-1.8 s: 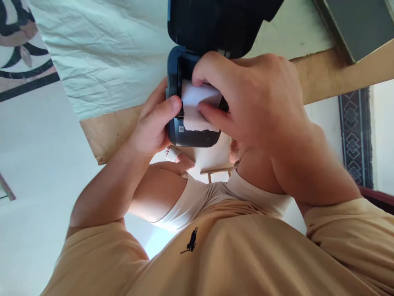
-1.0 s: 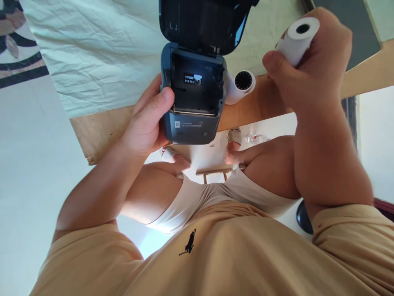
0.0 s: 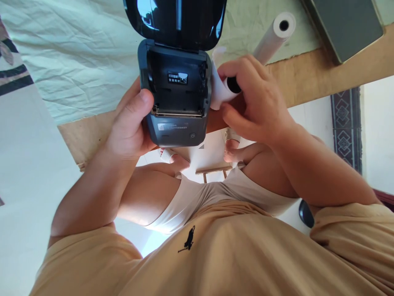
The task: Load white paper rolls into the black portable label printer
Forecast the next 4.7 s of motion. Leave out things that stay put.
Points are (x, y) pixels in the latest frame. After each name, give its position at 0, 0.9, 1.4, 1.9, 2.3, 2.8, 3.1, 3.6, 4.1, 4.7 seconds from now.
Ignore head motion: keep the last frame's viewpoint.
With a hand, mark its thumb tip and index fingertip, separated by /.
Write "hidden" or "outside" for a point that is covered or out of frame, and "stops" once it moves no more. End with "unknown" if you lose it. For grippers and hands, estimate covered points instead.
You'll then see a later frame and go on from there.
black portable label printer: (176, 84) (175, 85) (175, 85) (171, 91) (171, 87) (170, 87) (175, 88) (174, 95) (173, 94) (174, 88)
thin white paper roll with wide black core: (227, 87) (229, 81) (228, 78) (177, 71) (177, 88) (170, 103) (181, 106) (181, 130) (178, 127) (180, 127)
left hand: (147, 81)/(176, 71) (148, 84)/(174, 74) (147, 92)/(172, 71) (148, 116)/(166, 78) (148, 115)/(170, 80) (158, 117)/(170, 89) (168, 141)/(151, 64) (144, 145)/(154, 66) (159, 109)/(167, 79) unknown
right hand: (231, 106)/(217, 85) (234, 99)/(214, 68) (229, 96)/(219, 53) (180, 87)/(166, 66) (189, 88)/(187, 84) (179, 137)/(173, 125) unknown

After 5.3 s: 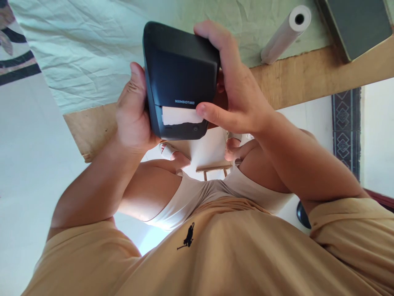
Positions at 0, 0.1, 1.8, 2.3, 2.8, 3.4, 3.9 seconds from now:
thin white paper roll with wide black core: (182, 116) (180, 113) (196, 97) (228, 69) (276, 26) (227, 52) (227, 59)
right hand: (202, 108)/(190, 29) (201, 108)/(190, 28) (198, 108)/(190, 72) unknown

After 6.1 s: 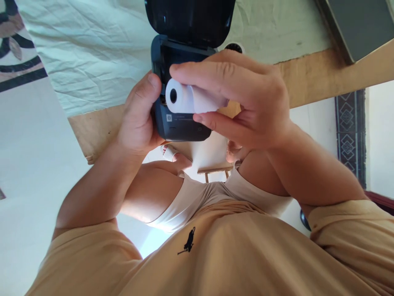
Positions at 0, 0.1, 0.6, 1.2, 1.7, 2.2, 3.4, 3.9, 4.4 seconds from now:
black portable label printer: (183, 76) (184, 78) (185, 89) (185, 80) (192, 85) (191, 93) (187, 93) (188, 89) (187, 89)
thick white paper roll with narrow core: (196, 96) (195, 86) (197, 75) (187, 97) (193, 102) (193, 124) (186, 122) stops
dark smartphone: hidden hidden hidden hidden hidden hidden hidden outside (337, 11)
left hand: (150, 68)/(180, 79) (146, 70)/(178, 81) (142, 70)/(183, 75) (153, 78)/(181, 90) (170, 155)/(173, 58) (168, 148)/(170, 59) (173, 113)/(170, 60) (171, 108)/(177, 58) (164, 112)/(175, 56)
right hand: (206, 108)/(172, 79) (204, 97)/(173, 64) (206, 89)/(195, 72) (191, 120)/(191, 116) (240, 63)/(229, 41) (229, 91)/(247, 112) unknown

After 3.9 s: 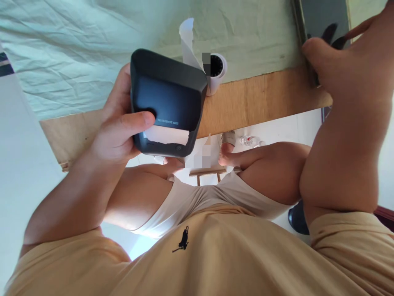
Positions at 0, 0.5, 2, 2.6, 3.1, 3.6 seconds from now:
dark smartphone: (323, 29) (304, 41) (278, 51) (278, 52) (317, 35) (343, 50)
left hand: (146, 121)/(155, 67) (139, 126)/(154, 65) (145, 117)/(154, 68) (147, 115)/(154, 65) (149, 118)/(154, 68) (149, 106)/(157, 79)
right hand: (303, 58)/outside (286, 80)/(322, 17) (259, 99)/(292, 35) (261, 96)/(290, 38) (295, 72)/(338, 11) (309, 50)/(314, 31)

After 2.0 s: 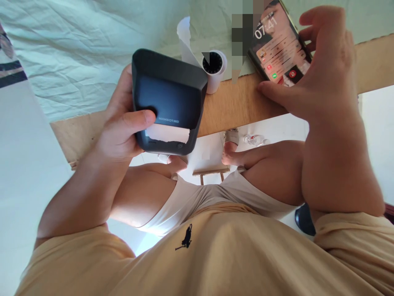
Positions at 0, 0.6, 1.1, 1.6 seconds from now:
dark smartphone: (278, 45) (279, 46) (322, 26) (349, 40)
left hand: (145, 116)/(153, 68) (147, 114)/(153, 65) (149, 117)/(154, 68) (150, 106)/(157, 79)
right hand: (261, 96)/(294, 29) (263, 93)/(292, 31) (299, 67)/outside (312, 42)/(317, 22)

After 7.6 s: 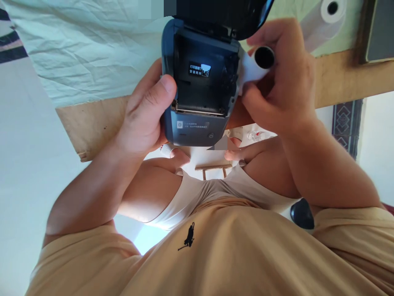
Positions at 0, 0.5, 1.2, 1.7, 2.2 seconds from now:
black portable label printer: (200, 81) (200, 81) (200, 80) (200, 80) (198, 90)
thin white paper roll with wide black core: (257, 64) (259, 68) (255, 71) (236, 66) (211, 60)
left hand: (172, 75)/(193, 64) (166, 73)/(192, 64) (164, 65)/(193, 62) (171, 67)/(192, 63) (165, 85)/(191, 72)
right hand: (252, 90)/(245, 55) (254, 93)/(246, 56) (252, 95)/(237, 51) unknown

